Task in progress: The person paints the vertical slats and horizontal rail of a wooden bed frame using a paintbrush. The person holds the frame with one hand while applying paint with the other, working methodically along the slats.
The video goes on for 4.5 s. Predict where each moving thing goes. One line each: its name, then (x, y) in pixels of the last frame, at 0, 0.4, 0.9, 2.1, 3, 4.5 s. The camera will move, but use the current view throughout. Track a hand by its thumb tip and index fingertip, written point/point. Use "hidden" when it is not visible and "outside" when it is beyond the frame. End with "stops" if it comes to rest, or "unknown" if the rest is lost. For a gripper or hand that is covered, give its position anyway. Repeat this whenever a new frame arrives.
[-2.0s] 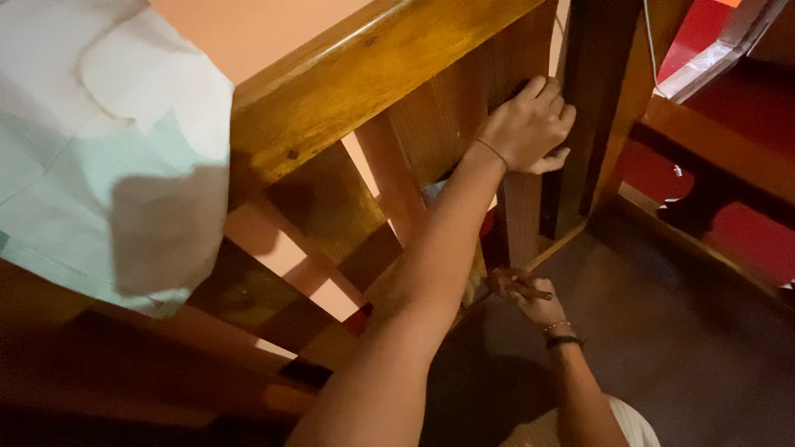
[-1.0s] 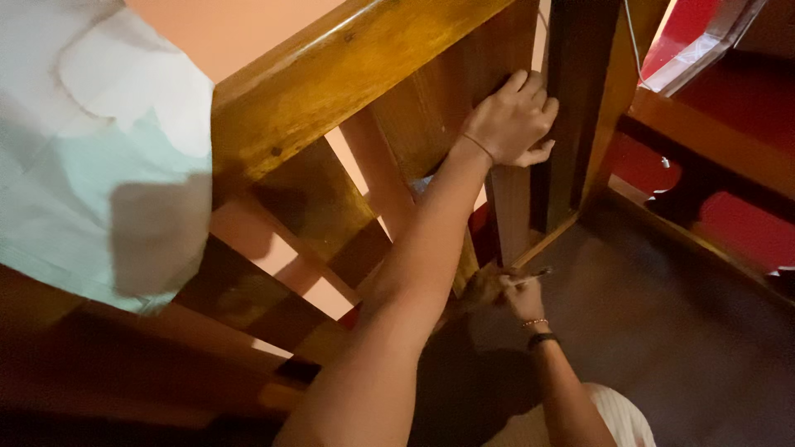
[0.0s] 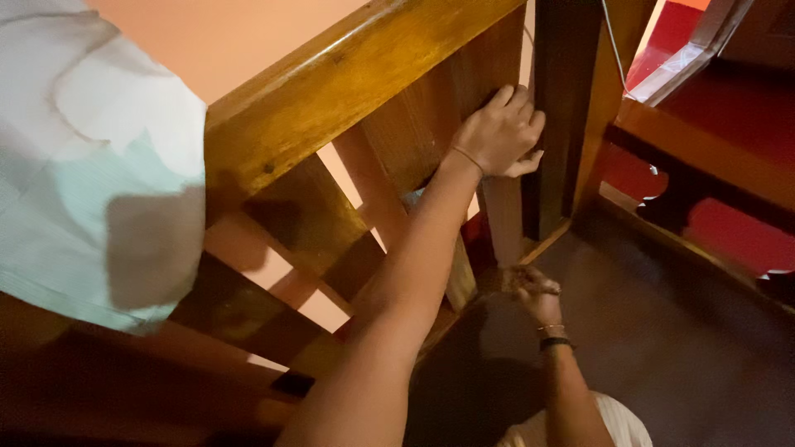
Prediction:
wooden-handled paintbrush: (528, 283) (567, 268) (556, 265) (582, 259) (586, 230) (597, 241)
left hand: (539, 153)/(515, 121) (538, 155)/(516, 120) (537, 155)/(515, 126) (539, 155)/(518, 127) (537, 160)/(518, 129) (535, 159)/(516, 137)
right hand: (518, 283)/(530, 269) (567, 263)/(568, 249) (553, 266)/(556, 254) (579, 254)/(581, 245) (585, 218)/(584, 214) (596, 240)/(594, 234)

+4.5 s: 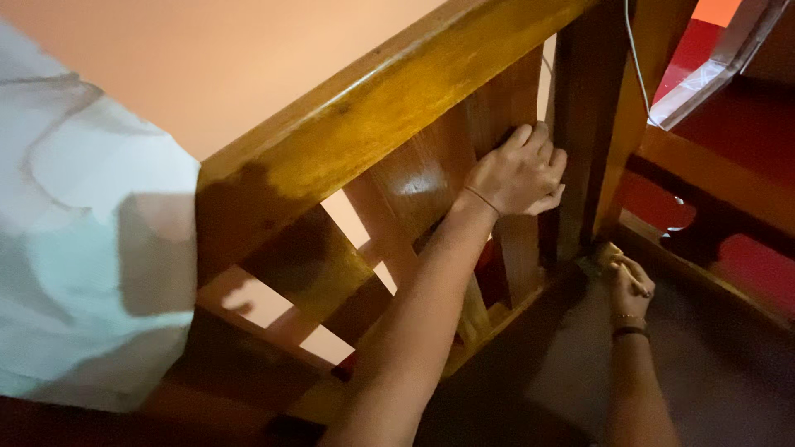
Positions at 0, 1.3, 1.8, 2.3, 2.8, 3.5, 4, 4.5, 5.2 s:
wooden-handled paintbrush: (619, 263) (662, 184) (655, 211) (734, 61) (676, 157) (764, 21) (758, 14) (752, 75) (710, 99)
right hand: (617, 262)/(615, 256) (684, 193)/(677, 181) (682, 206)/(670, 200) (786, 70)/(760, 54) (691, 162)/(689, 152) (788, 34)/(774, 18) (792, 22)/(773, 8) (774, 100)/(759, 77) (743, 110)/(722, 99)

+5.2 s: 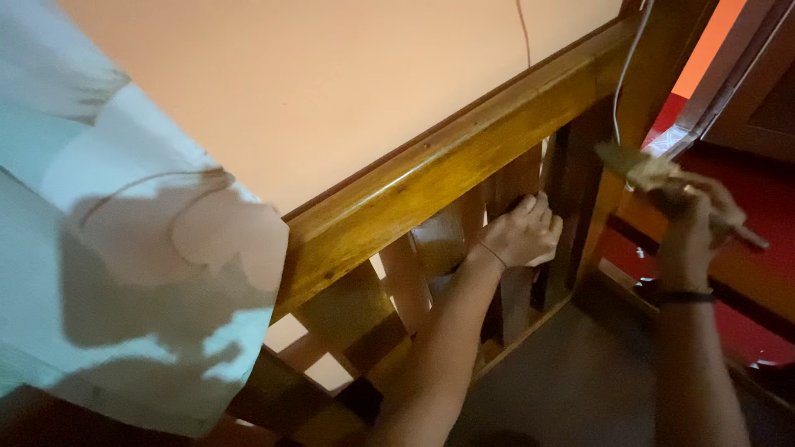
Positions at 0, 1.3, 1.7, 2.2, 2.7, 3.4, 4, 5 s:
wooden-handled paintbrush: (665, 181) (587, 275) (596, 246) (584, 307) (606, 320) (625, 294) (642, 269) (664, 191)
right hand: (689, 193)/(673, 182) (585, 285)/(587, 271) (591, 260)/(595, 251) (584, 312)/(586, 298) (614, 322)/(610, 313) (638, 282)/(637, 278) (655, 271)/(653, 266) (675, 201)/(673, 187)

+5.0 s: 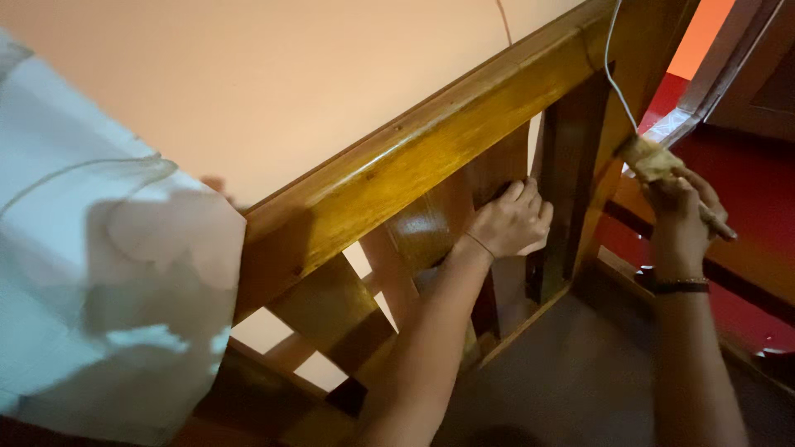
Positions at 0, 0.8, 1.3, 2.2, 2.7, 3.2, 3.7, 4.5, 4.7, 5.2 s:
wooden-handled paintbrush: (665, 174) (688, 123) (679, 143) (616, 234) (603, 209) (559, 219) (569, 222) (548, 260) (541, 281) (538, 285)
left hand: (542, 223)/(527, 211) (545, 227)/(528, 210) (548, 225)/(530, 210) (551, 230)/(534, 210) (533, 231)/(530, 211) (518, 90)/(534, 28) (525, 88)/(528, 43) (529, 84)/(520, 51) (528, 77)/(525, 45) (522, 102)/(522, 49)
right hand: (676, 184)/(674, 170) (709, 134)/(699, 119) (718, 155)/(701, 144) (640, 235)/(628, 231) (616, 209)/(617, 192) (556, 238)/(558, 223) (567, 248)/(574, 230) (541, 274)/(545, 264) (531, 295)/(537, 286) (528, 301)/(533, 286)

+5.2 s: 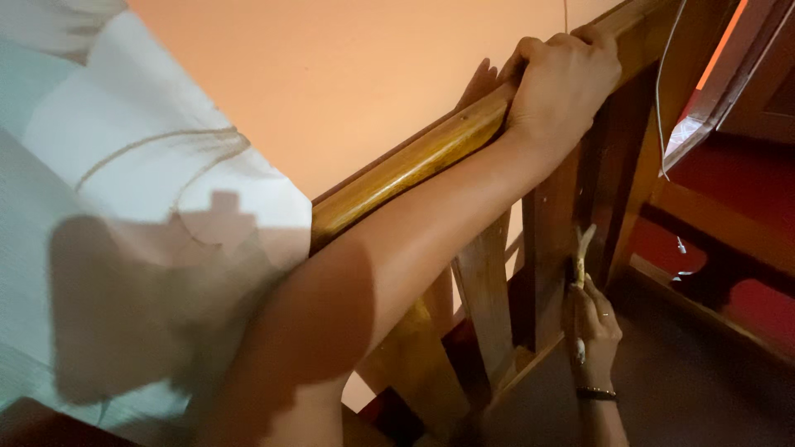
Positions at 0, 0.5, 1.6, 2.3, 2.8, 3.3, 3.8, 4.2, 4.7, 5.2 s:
wooden-handled paintbrush: (580, 283) (581, 296) (575, 319) (588, 330) (607, 326) (601, 333) (623, 326) (622, 306) (622, 282) (628, 272)
left hand: (570, 88)/(573, 31) (568, 100)/(574, 31) (567, 101)/(578, 25) (559, 96)/(571, 49) (563, 97)/(560, 78) (565, 90)/(566, 69) (566, 88)/(570, 63) unknown
right hand: (571, 300)/(575, 284) (571, 310)/(578, 303) (563, 330)/(575, 322) (595, 330)/(592, 328) (608, 325)/(602, 317) (596, 325)/(612, 318) (623, 319)/(618, 317) (621, 305)/(622, 299) (636, 283)/(621, 277) (633, 264)/(624, 265)

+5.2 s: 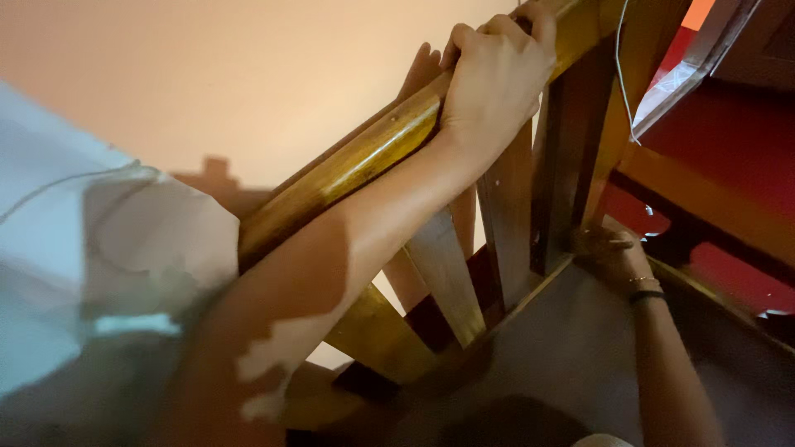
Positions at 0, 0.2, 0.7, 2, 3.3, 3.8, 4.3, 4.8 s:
wooden-handled paintbrush: (601, 242) (598, 256) (628, 234) (639, 182) (626, 138) (637, 99) (612, 193) (609, 192)
left hand: (511, 57)/(518, 0) (510, 63)/(517, 5) (513, 62)/(518, 9) (514, 71)/(510, 15) stops
right hand: (606, 235)/(597, 236) (599, 245)/(591, 245) (646, 226)/(634, 226) (660, 182)/(649, 174) (619, 139)/(624, 127) (633, 119)/(644, 101) (610, 191)/(613, 173) (610, 198)/(612, 174)

